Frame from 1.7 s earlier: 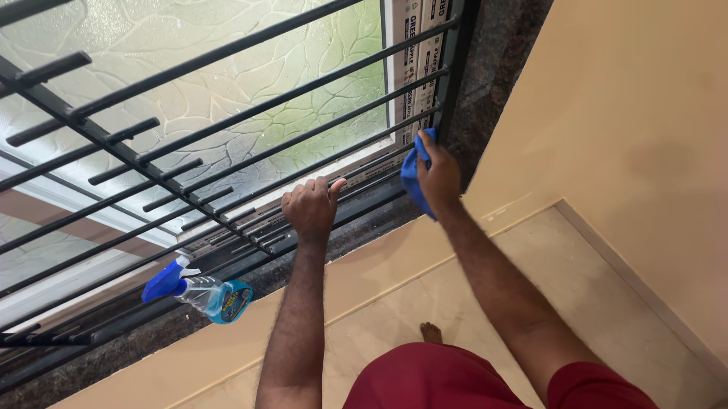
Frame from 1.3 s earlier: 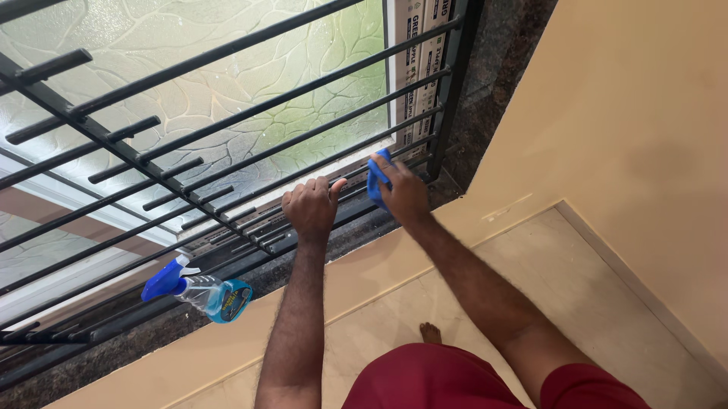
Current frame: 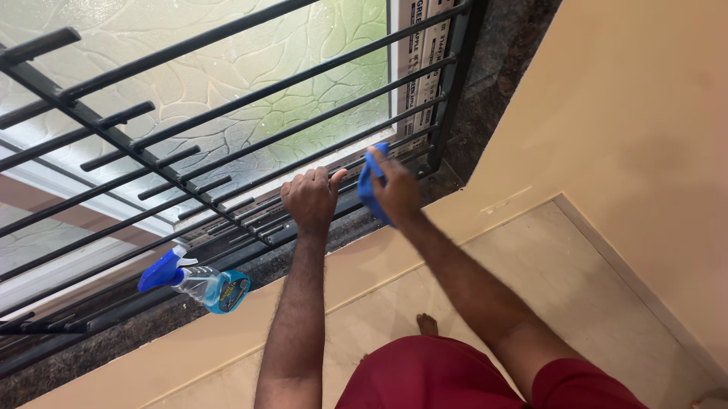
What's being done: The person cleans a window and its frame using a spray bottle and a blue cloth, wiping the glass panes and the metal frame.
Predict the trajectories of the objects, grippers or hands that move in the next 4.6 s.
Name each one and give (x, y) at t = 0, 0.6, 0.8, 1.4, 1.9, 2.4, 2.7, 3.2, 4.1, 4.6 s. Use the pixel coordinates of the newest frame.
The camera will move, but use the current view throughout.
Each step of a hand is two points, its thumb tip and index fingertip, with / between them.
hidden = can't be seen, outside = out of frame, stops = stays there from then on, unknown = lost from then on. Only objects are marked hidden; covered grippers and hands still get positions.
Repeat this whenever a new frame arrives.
blue cleaning cloth: (371, 183) (396, 173) (358, 190) (394, 177) (402, 177) (384, 192) (351, 178) (338, 173) (329, 197) (346, 193)
left hand: (345, 169)/(323, 180) (345, 171)/(323, 181) (345, 171)/(323, 181) (345, 170)/(322, 183) (345, 172)/(325, 184) (360, 179)/(353, 173) (368, 196)/(348, 178) (360, 190)/(349, 173) (330, 195)/(323, 178) (335, 195)/(330, 175)
right hand: (375, 169)/(373, 146) (399, 155)/(399, 134) (363, 177)/(359, 154) (397, 156)/(398, 133) (404, 155)/(402, 133) (378, 176)/(379, 147) (360, 198)/(349, 150) (356, 183)/(360, 140) (359, 175)/(365, 171) (373, 172)/(389, 160)

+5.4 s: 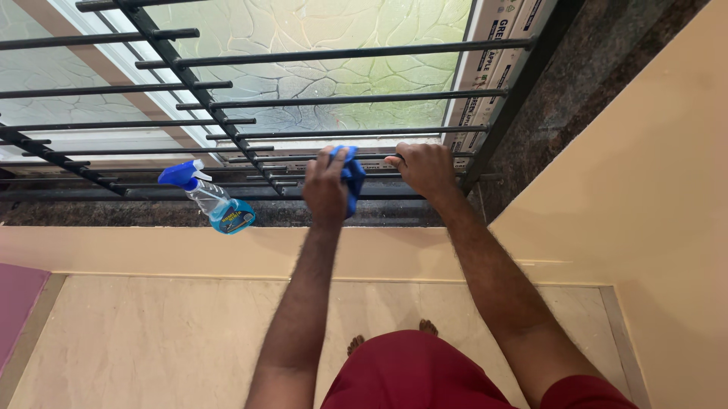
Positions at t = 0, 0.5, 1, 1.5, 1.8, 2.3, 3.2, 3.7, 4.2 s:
blue cleaning cloth: (351, 177) (316, 178) (310, 181) (333, 179) (293, 182) (354, 177) (309, 178) (298, 175) (301, 176)
left hand: (335, 167)/(340, 150) (297, 172)/(303, 149) (292, 177)/(294, 150) (315, 174)/(318, 150) (274, 176)/(273, 152) (337, 173)/(344, 151) (294, 175)/(297, 150) (277, 173)/(275, 146) (282, 166)/(275, 139)

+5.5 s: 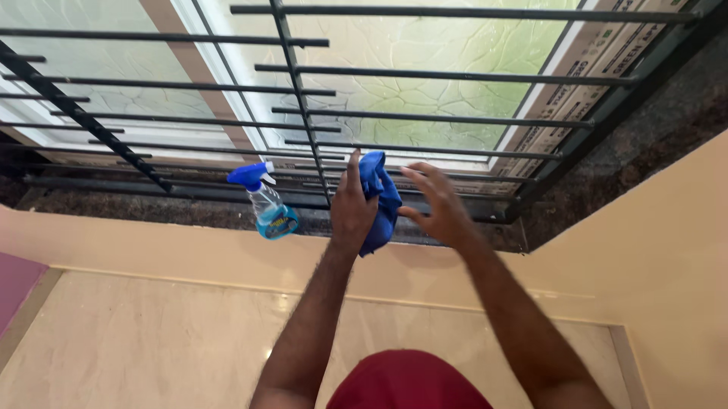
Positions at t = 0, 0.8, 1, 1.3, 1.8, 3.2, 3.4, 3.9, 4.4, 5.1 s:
blue cleaning cloth: (381, 199) (392, 171) (383, 164) (350, 157) (358, 174) (366, 174) (386, 177) (400, 173) (381, 170) (424, 176)
left hand: (376, 189)/(356, 150) (385, 183)/(383, 159) (363, 172)/(361, 153) (333, 160)/(335, 140) (336, 161)/(343, 144) (342, 160)/(342, 146) stops
right hand: (400, 212)/(405, 171) (370, 196)/(390, 171) (371, 183)/(378, 160) (346, 175)/(345, 145) (363, 163)/(359, 142) (366, 165)/(370, 145) (392, 163)/(394, 145) (399, 165)/(399, 149) (386, 164)/(385, 146) (428, 171)/(430, 150)

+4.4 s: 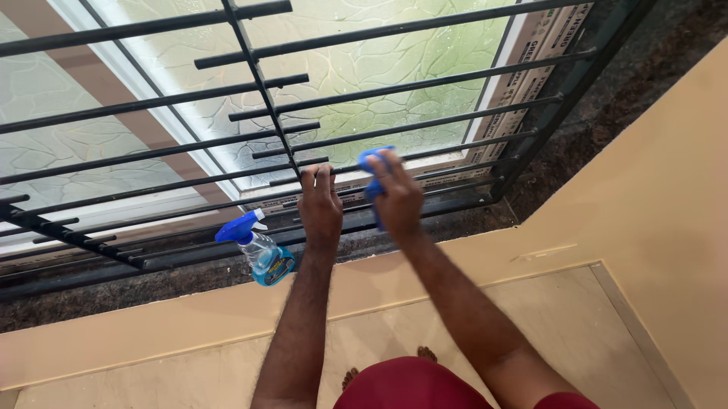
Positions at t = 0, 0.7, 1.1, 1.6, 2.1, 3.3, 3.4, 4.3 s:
blue cleaning cloth: (374, 178) (417, 173) (435, 169) (479, 163) (452, 162) (468, 156) (495, 154) (462, 179)
left hand: (333, 176)/(330, 165) (332, 174)/(330, 165) (374, 170)/(374, 156) (398, 159)/(390, 149) (395, 156)/(388, 152) (391, 155)/(386, 149) (391, 155)/(386, 150) (398, 154)/(392, 150)
right hand: (376, 172)/(373, 154) (419, 167)/(416, 146) (435, 160)/(436, 137) (478, 147)/(483, 126) (458, 153)/(458, 130) (476, 153)/(477, 128) (497, 151)/(499, 125) (491, 150)/(469, 151)

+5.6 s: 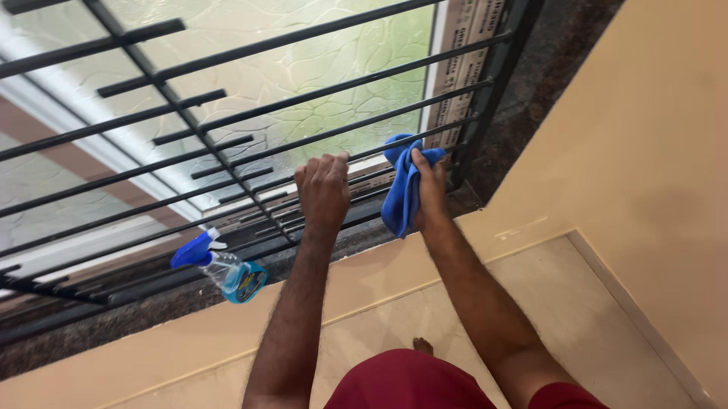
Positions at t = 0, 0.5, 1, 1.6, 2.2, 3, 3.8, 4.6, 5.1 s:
blue cleaning cloth: (404, 182) (306, 202) (296, 202) (288, 197) (283, 177) (319, 163) (298, 168) (291, 166) (393, 136)
left hand: (344, 165)/(344, 154) (240, 206)/(226, 194) (250, 210)/(241, 190) (242, 208)/(232, 188) (226, 173)/(193, 153) (243, 165)/(200, 147) (237, 159)/(198, 146) (240, 162)/(200, 145) (241, 167)/(200, 150)
right hand: (421, 149)/(417, 150) (301, 195)/(288, 172) (298, 199)/(276, 181) (286, 193)/(272, 175) (279, 165)/(262, 144) (311, 147)/(303, 130) (301, 156)/(286, 137) (293, 161)/(278, 142) (397, 119)/(393, 96)

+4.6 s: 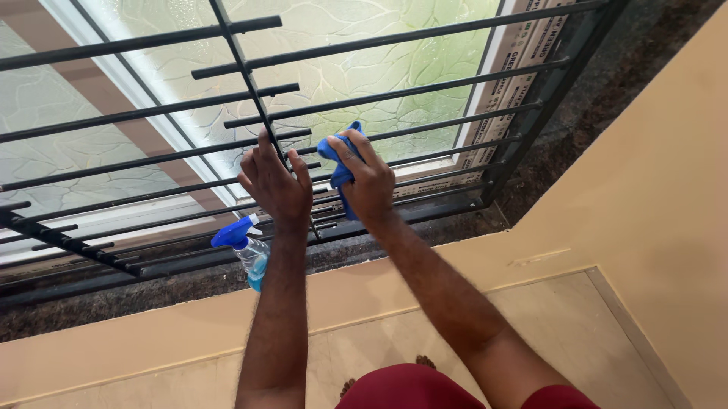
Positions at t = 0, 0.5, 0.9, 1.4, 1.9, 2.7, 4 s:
blue cleaning cloth: (340, 161) (440, 148) (395, 150) (471, 141) (501, 128) (457, 137) (436, 144)
left hand: (293, 151)/(262, 129) (294, 155)/(263, 133) (371, 148)/(373, 133) (375, 144)/(373, 130) (375, 134)/(371, 124) (375, 158)/(379, 130) (380, 137)/(376, 105)
right hand: (342, 157)/(334, 137) (446, 133)/(447, 111) (395, 147)/(393, 124) (478, 128)/(484, 103) (506, 122)/(514, 91) (450, 125)/(450, 102) (447, 148)/(432, 137)

